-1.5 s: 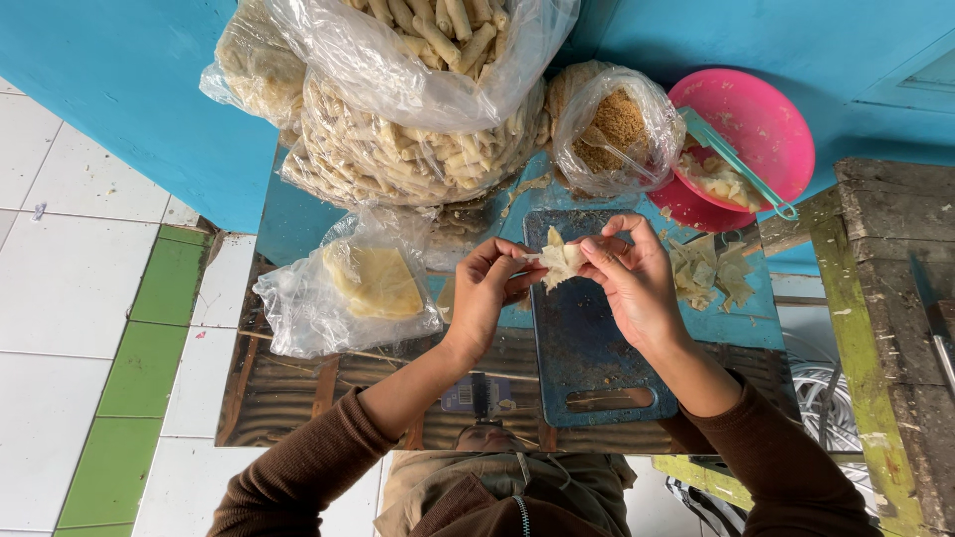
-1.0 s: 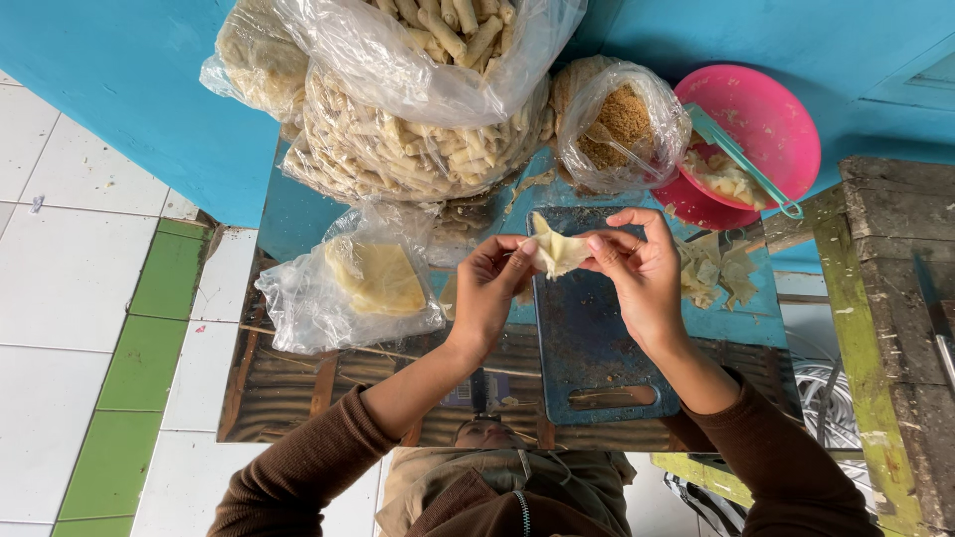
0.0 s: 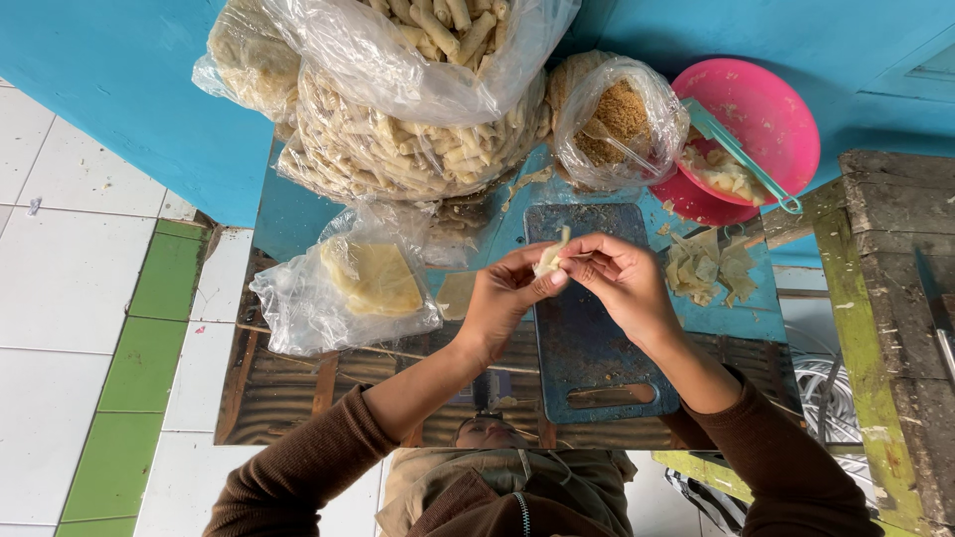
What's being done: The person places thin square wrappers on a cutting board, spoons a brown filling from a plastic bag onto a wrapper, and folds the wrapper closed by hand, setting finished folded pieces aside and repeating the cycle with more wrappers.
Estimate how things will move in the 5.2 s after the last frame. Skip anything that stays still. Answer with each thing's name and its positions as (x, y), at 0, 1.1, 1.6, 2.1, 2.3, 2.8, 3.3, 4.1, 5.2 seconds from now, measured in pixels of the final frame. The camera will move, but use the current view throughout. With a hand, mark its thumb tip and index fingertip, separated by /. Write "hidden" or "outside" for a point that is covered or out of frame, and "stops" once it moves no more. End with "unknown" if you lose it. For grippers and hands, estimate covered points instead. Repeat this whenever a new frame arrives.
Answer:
thin pale square wrapper: (551, 258) (568, 249) (603, 221) (539, 243) (554, 247) (554, 253) (551, 260) (563, 267) (559, 257)
thin pale square wrapper: hidden (516, 241) (505, 234) (486, 233) stops
left hand: (556, 272)/(556, 249) (489, 230)/(503, 230) (493, 245)/(496, 209) (545, 256)/(535, 252) (540, 259)/(549, 255) (557, 278)/(548, 261) (533, 252)/(533, 249) (555, 281)/(555, 243) (519, 244)/(528, 244)
right hand: (569, 266)/(565, 253) (580, 245)/(578, 235) (628, 211)/(620, 201) (584, 245)/(607, 216) (565, 271)/(570, 252) (577, 261)/(568, 256) (564, 269)/(560, 255) (568, 265)/(586, 257) (583, 246)/(574, 245)

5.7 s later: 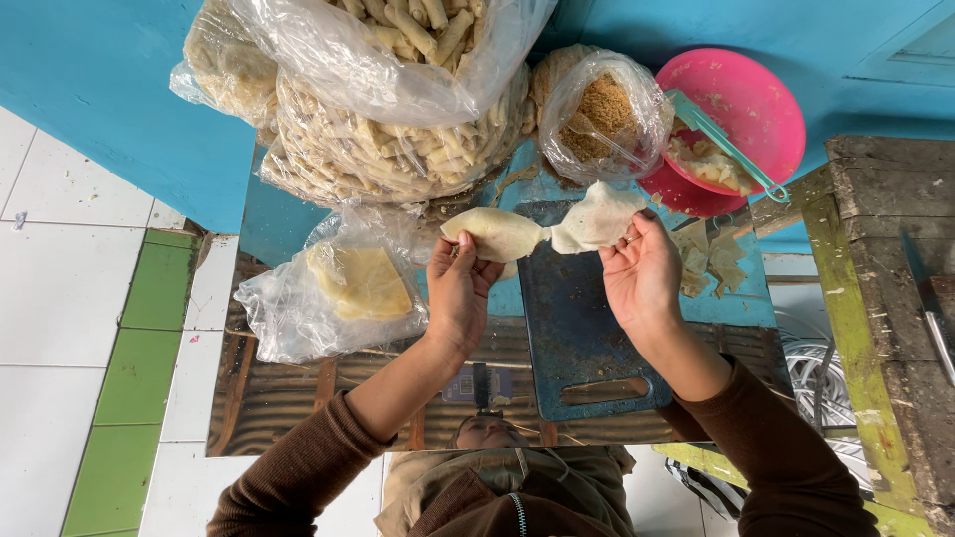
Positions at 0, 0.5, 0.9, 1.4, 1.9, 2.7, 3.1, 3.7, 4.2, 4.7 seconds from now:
thin pale square wrapper: (595, 218) (599, 221) (574, 235) (567, 231) stops
thin pale square wrapper: (494, 233) (467, 218) (485, 229) (498, 231) (569, 327) (556, 277) (563, 250) (560, 250) (547, 252) (547, 252)
thin pale square wrapper: (474, 231) (474, 231) (474, 231) (474, 231) (474, 231) (474, 231) (474, 231) (474, 231) (499, 229) (556, 244)
left hand: (462, 232)/(475, 228) (449, 226)/(460, 218) (456, 228)/(468, 226) (479, 240)/(486, 227) (575, 323)/(554, 276) (540, 258)/(536, 252) (535, 252)/(523, 249) (525, 260)/(514, 244) (481, 231)/(461, 216) (523, 236)/(532, 221)
right hand: (644, 212)/(632, 207) (604, 231)/(601, 217) (577, 265)/(555, 234) (566, 251)/(571, 210) (579, 250)/(570, 250) (565, 295)/(553, 266) (573, 244)/(577, 235) (568, 253)/(591, 237) (577, 235)/(598, 215) (558, 273)/(567, 249)

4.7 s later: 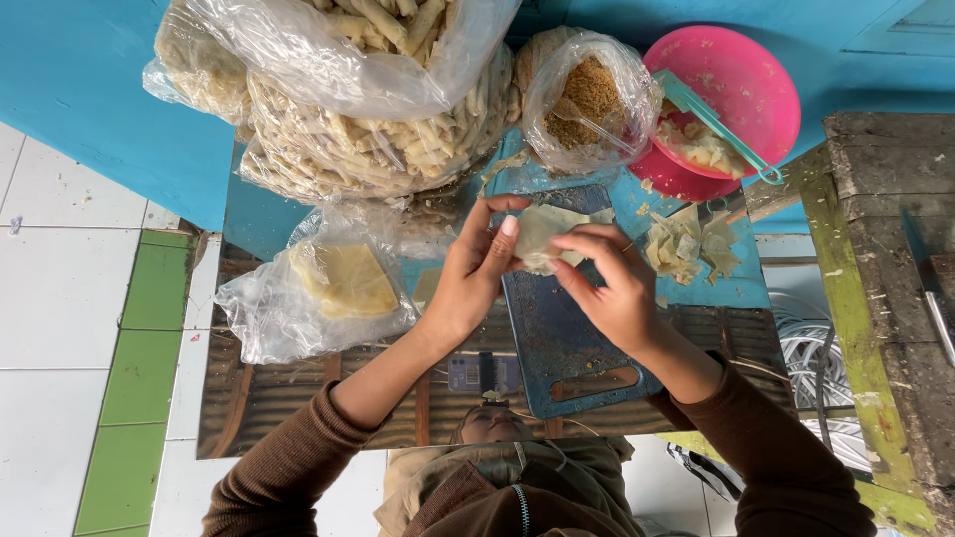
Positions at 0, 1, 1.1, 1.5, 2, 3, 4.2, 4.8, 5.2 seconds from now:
thin pale square wrapper: (543, 236) (574, 241) (587, 236) (616, 224) (549, 253) hidden (531, 249) stops
ragged pale wrapper: hidden hidden hidden hidden hidden hidden (530, 317) (563, 274) (556, 271)
thin translucent wrapper: hidden (519, 254) (515, 256) (477, 249) (479, 251) (560, 259) (466, 265) (487, 233) (491, 238)
left hand: (512, 227)/(522, 211) (514, 249)/(495, 225) (504, 245)/(485, 221) (481, 226)/(459, 201) (488, 224)/(468, 201) (540, 263)/(518, 224) (473, 242)/(462, 220) (485, 232)/(480, 199) (493, 239)/(490, 204)
right hand: (550, 264)/(558, 239) (601, 227)/(611, 199) (609, 221)/(618, 195) (627, 212)/(640, 197) (572, 249)/(582, 224) (593, 232)/(555, 230) (555, 300)/(544, 291) (576, 258)/(573, 240) (571, 259)/(580, 234)

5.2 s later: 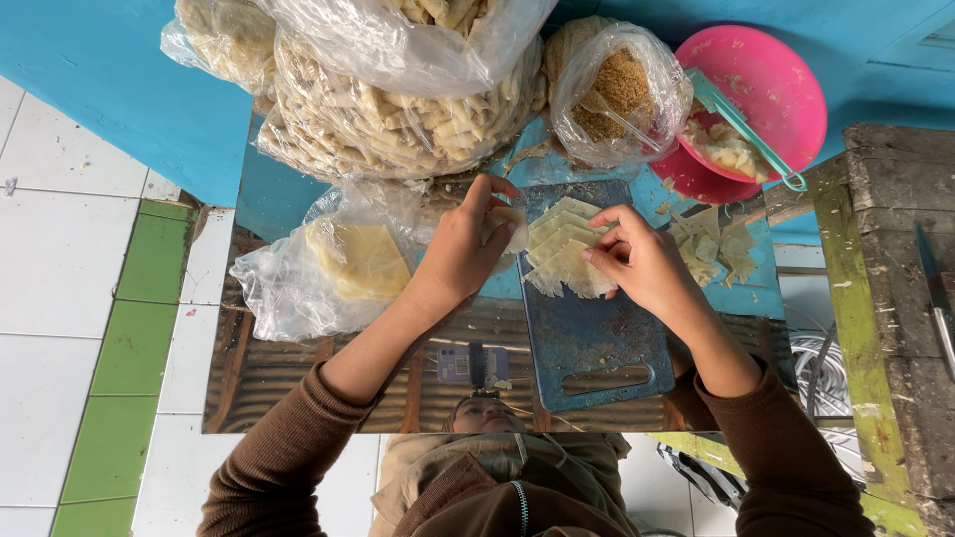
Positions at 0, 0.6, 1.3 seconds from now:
thin translucent wrapper: (507, 228) (523, 241) (507, 209)
left hand: (508, 229)/(508, 193) (517, 227)/(524, 197) (495, 196)/(498, 175)

